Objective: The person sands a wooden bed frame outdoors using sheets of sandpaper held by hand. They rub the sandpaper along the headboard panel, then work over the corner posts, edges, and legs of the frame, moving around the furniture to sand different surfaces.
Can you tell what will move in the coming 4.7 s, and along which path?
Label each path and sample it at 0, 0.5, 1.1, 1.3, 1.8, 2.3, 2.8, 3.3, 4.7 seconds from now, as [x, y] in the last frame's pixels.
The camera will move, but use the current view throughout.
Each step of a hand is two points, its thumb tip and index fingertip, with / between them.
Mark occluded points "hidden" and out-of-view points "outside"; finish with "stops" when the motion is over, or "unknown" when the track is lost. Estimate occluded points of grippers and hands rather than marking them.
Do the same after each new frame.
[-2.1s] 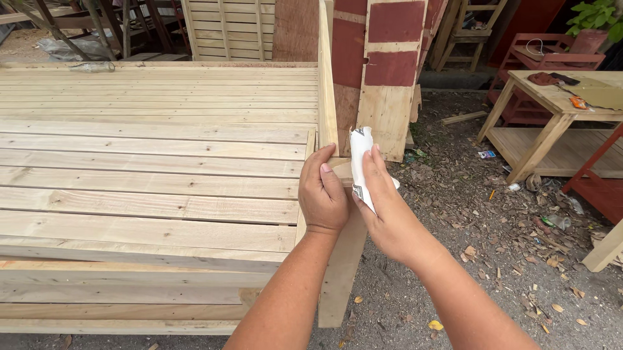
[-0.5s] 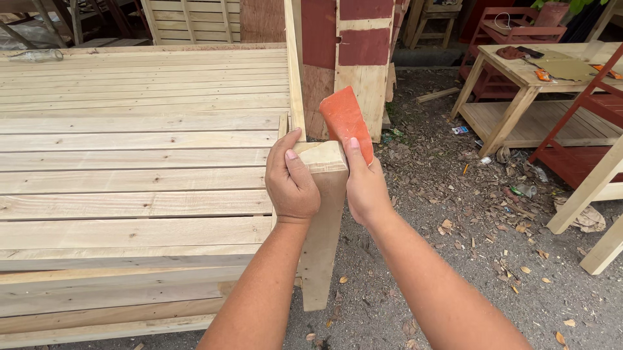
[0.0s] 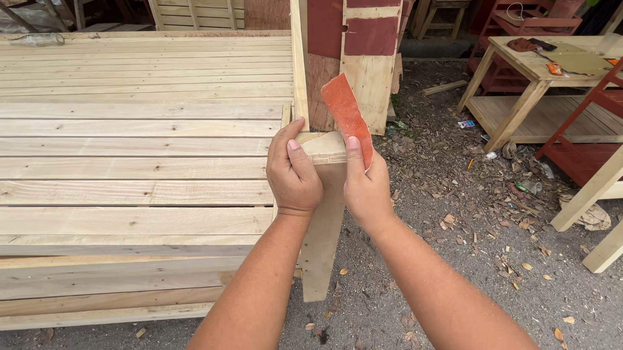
orange sandpaper sheet with white printed back: [347, 115] [354, 104] [357, 145] [341, 109] [325, 115] [334, 159] [341, 192] [347, 219] [344, 149]
left hand: [292, 142]/[301, 122] [293, 139]/[302, 119] [294, 138]/[303, 119] [294, 138]/[304, 118] [288, 137]/[295, 119] [291, 140]/[293, 122] [295, 203]/[300, 184] [297, 187]/[284, 159] [282, 141]/[295, 123]
right hand: [356, 149]/[343, 145] [367, 142]/[349, 139] [357, 155]/[341, 153] [356, 122]/[338, 121] [337, 148]/[328, 116] [332, 213]/[354, 187] [328, 233]/[340, 211] [349, 226]/[344, 216] [348, 157]/[332, 135]

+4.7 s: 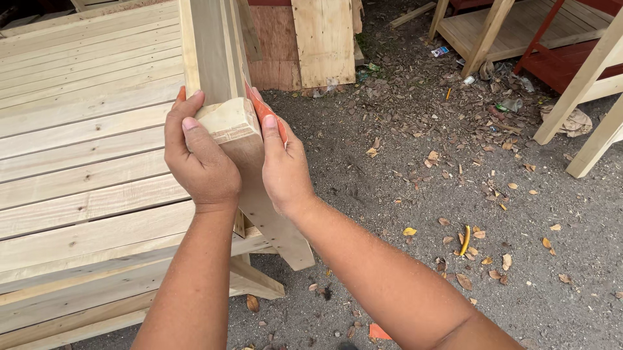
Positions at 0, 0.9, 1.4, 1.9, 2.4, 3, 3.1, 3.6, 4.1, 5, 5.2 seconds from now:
orange sandpaper sheet with white printed back: [267, 115] [275, 133] [287, 165] [285, 153] [281, 139] [295, 169] [288, 154] [294, 172] [296, 180] [298, 179] [295, 158]
right hand: [271, 124]/[252, 101] [281, 148]/[268, 144] [288, 161]/[275, 155] [289, 156]/[274, 152] [288, 157]/[272, 155] [299, 171]/[286, 165] [297, 173]/[282, 169] [299, 179]/[285, 176] [300, 185]/[287, 180] [304, 181]/[289, 173] [293, 169]/[279, 167]

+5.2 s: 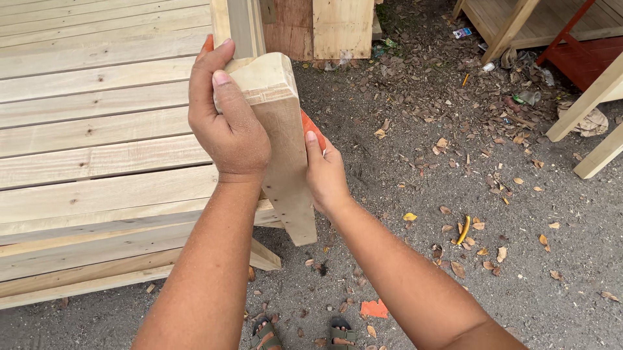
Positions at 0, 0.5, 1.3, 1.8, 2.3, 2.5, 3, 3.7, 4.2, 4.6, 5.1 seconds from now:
orange sandpaper sheet with white printed back: [311, 129] [321, 165] [319, 170] [317, 177] [316, 192] [310, 153] [314, 158] [305, 159] [295, 186] [301, 231] [301, 238]
left hand: [218, 77]/[232, 46] [223, 77]/[235, 48] [223, 83]/[231, 51] [218, 83]/[231, 51] [211, 84]/[228, 54] [211, 84]/[227, 55] [220, 82]/[231, 50] [245, 82]/[253, 52] [239, 95]/[252, 66] [232, 90]/[245, 59] [232, 88]/[244, 58]
right hand: [310, 142]/[293, 138] [322, 162]/[308, 155] [318, 164]/[304, 163] [319, 187]/[305, 189] [314, 193]/[304, 190] [316, 175]/[302, 169] [318, 177]/[304, 171] [331, 109]/[319, 99] [324, 153]/[314, 117] [328, 183]/[319, 172] [332, 188]/[321, 178]

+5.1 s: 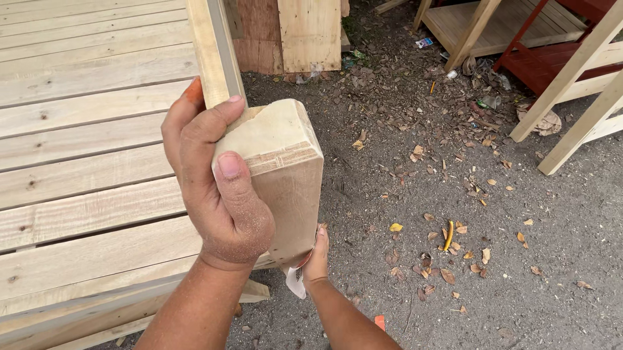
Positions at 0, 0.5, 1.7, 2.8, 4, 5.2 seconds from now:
orange sandpaper sheet with white printed back: [296, 278] [294, 265] [316, 203] [357, 222] [296, 225] [304, 224]
left hand: [225, 152]/[235, 106] [232, 157]/[245, 111] [227, 209]/[196, 165] [356, 258]/[354, 248] [246, 221]/[216, 203] [258, 217]/[225, 197]
right hand: [325, 219]/[311, 207] [332, 216]/[319, 207] [335, 185]/[350, 173] [374, 239]/[361, 211] [295, 229]/[285, 217] [303, 227]/[293, 217]

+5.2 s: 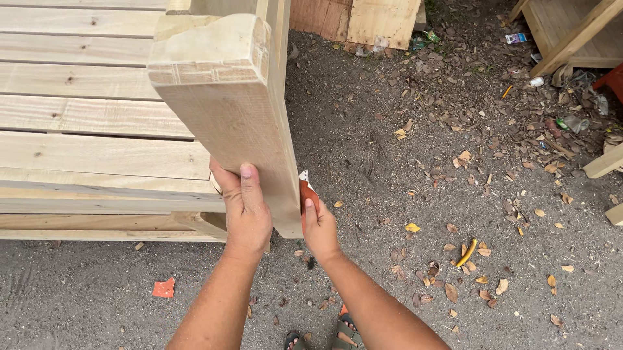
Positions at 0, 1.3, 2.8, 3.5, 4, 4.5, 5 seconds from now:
orange sandpaper sheet with white printed back: [308, 192] [306, 95] [280, 135] [266, 121] [274, 132] [223, 131] [209, 152]
left hand: [246, 165]/[224, 139] [211, 150]/[192, 128] [145, 112]/[163, 88] [185, 139]/[204, 126] [182, 148]/[199, 129] [163, 160]/[133, 134] [139, 212]/[108, 188]
right hand: [305, 194]/[299, 182] [316, 96]/[306, 91] [280, 124]/[263, 121] [273, 130]/[260, 131] [278, 138]/[260, 132] [264, 159]/[242, 160] [249, 169]/[237, 176]

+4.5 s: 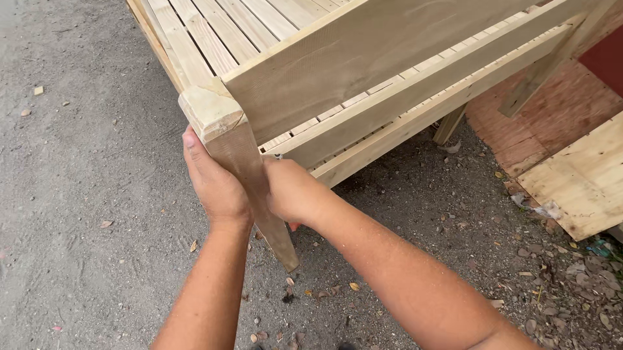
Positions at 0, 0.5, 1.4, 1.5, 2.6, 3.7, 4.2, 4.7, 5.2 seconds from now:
orange sandpaper sheet with white printed back: [274, 157] [252, 161] [243, 176] [254, 188] [270, 216] [278, 211] stops
left hand: [186, 142]/[205, 118] [159, 155]/[177, 132] [130, 174]/[143, 150] [130, 176]/[142, 152] [130, 182]/[129, 159] [129, 188]/[129, 163] [132, 187]/[124, 163] [129, 186]/[122, 166] [132, 183]/[125, 160]
right hand: [278, 196]/[269, 183] [262, 192]/[254, 189] [254, 217]/[248, 199] [259, 221]/[254, 203] [273, 237]/[266, 230] [258, 216]/[254, 204] [256, 210]/[249, 218] [254, 207]/[252, 219] [260, 208]/[251, 209]

